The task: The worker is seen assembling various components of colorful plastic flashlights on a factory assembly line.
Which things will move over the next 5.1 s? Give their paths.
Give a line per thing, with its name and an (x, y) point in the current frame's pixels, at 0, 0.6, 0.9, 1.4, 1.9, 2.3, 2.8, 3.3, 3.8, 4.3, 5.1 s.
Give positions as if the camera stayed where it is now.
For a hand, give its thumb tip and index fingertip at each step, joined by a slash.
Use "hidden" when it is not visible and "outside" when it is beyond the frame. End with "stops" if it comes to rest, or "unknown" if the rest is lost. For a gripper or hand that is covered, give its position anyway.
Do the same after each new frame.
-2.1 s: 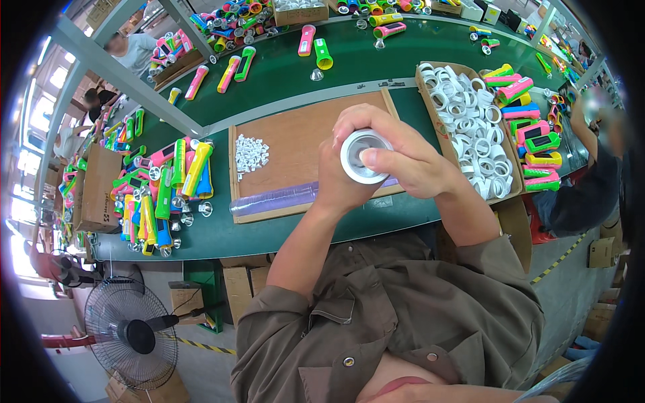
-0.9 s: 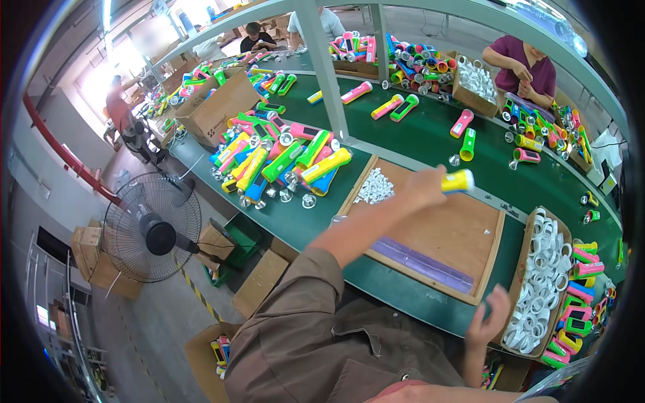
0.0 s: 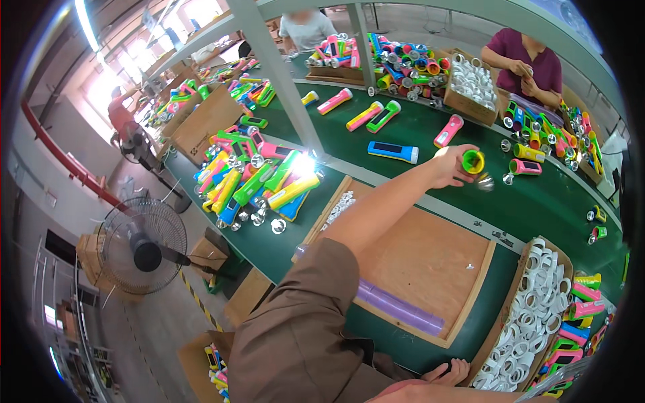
green and yellow flashlight: (471, 161) (302, 325) (360, 353) (350, 372) (373, 357) (383, 358) (381, 363) (384, 357) (381, 358) (380, 347) (378, 348)
silver reflector cup: (485, 182) (316, 356) (350, 349) (397, 334) (390, 350) (403, 349) (392, 357) (393, 353) (394, 348) (392, 334) (391, 335)
left hand: (461, 156)/(471, 149) (300, 345)/(317, 307) (376, 364)/(386, 333) (348, 370)/(377, 368) (378, 378)/(387, 342) (383, 375)/(389, 346) (385, 378)/(394, 352) (383, 372)/(388, 362) (379, 369)/(391, 355) (379, 357)/(389, 341) (377, 363)/(389, 338)
right hand: (447, 364)/(455, 360) (455, 362)/(460, 355) (381, 366)/(402, 327) (405, 324)/(388, 320) (381, 353)/(377, 349) (401, 342)/(393, 340) (384, 368)/(390, 330) (387, 370)/(397, 366) (395, 361)/(397, 356) (438, 334)/(460, 306) (454, 345)/(463, 328)

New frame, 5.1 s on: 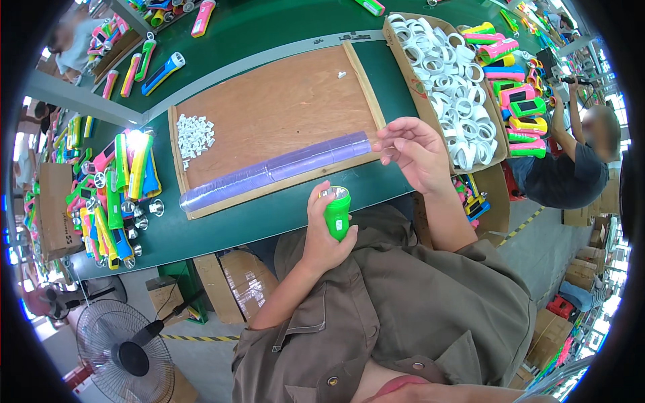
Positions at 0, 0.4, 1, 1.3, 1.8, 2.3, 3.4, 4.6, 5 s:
green and yellow flashlight: (337, 214) (333, 214) (333, 214) (334, 214) (335, 215) (351, 206) (358, 213) (351, 173) (348, 192)
silver reflector cup: (336, 193) (332, 195) (333, 195) (333, 195) (335, 196) (352, 185) (360, 191) hidden hidden
clear plastic lens: (384, 144) (380, 145) (381, 142) (382, 143) (386, 144) (352, 179) (361, 190) hidden hidden
white plastic bezel ring: hidden hidden hidden hidden hidden hidden (474, 132) (354, 154) (357, 139)
left hand: (352, 226)/(333, 194) (347, 225)/(327, 194) (349, 225)/(331, 195) (350, 226)/(331, 196) (350, 227)/(332, 196) (364, 210)/(343, 181) (366, 231)/(356, 189) (372, 180)/(346, 162) (367, 166)/(363, 159)
right hand: (398, 142)/(389, 120) (396, 139)/(382, 133) (399, 136)/(383, 131) (402, 135)/(386, 132) (407, 142)/(393, 141) (372, 195)/(351, 186) (464, 133)/(467, 133) (351, 179)/(346, 144) (357, 174)/(345, 128)

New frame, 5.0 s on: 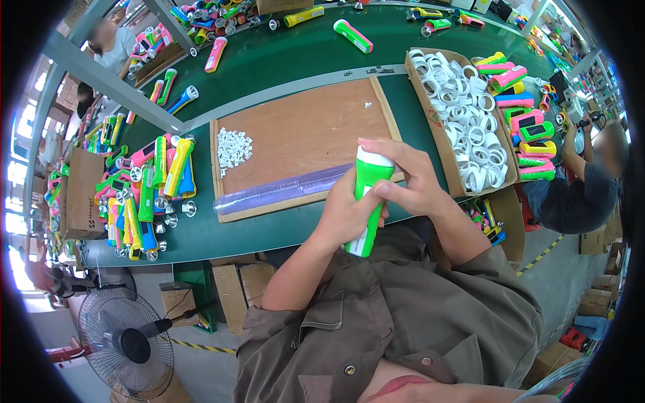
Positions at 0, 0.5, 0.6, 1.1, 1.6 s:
green and yellow flashlight: (367, 204) (370, 221) (371, 219) (371, 173) (368, 205)
left hand: (384, 182)/(381, 177) (354, 177)/(391, 197) (356, 181)/(391, 192) (389, 189)/(367, 159) (387, 173)/(381, 163)
right hand: (375, 188)/(367, 148) (389, 200)/(371, 155) (399, 198)/(370, 154) (371, 111)/(338, 112) (346, 134)/(325, 159)

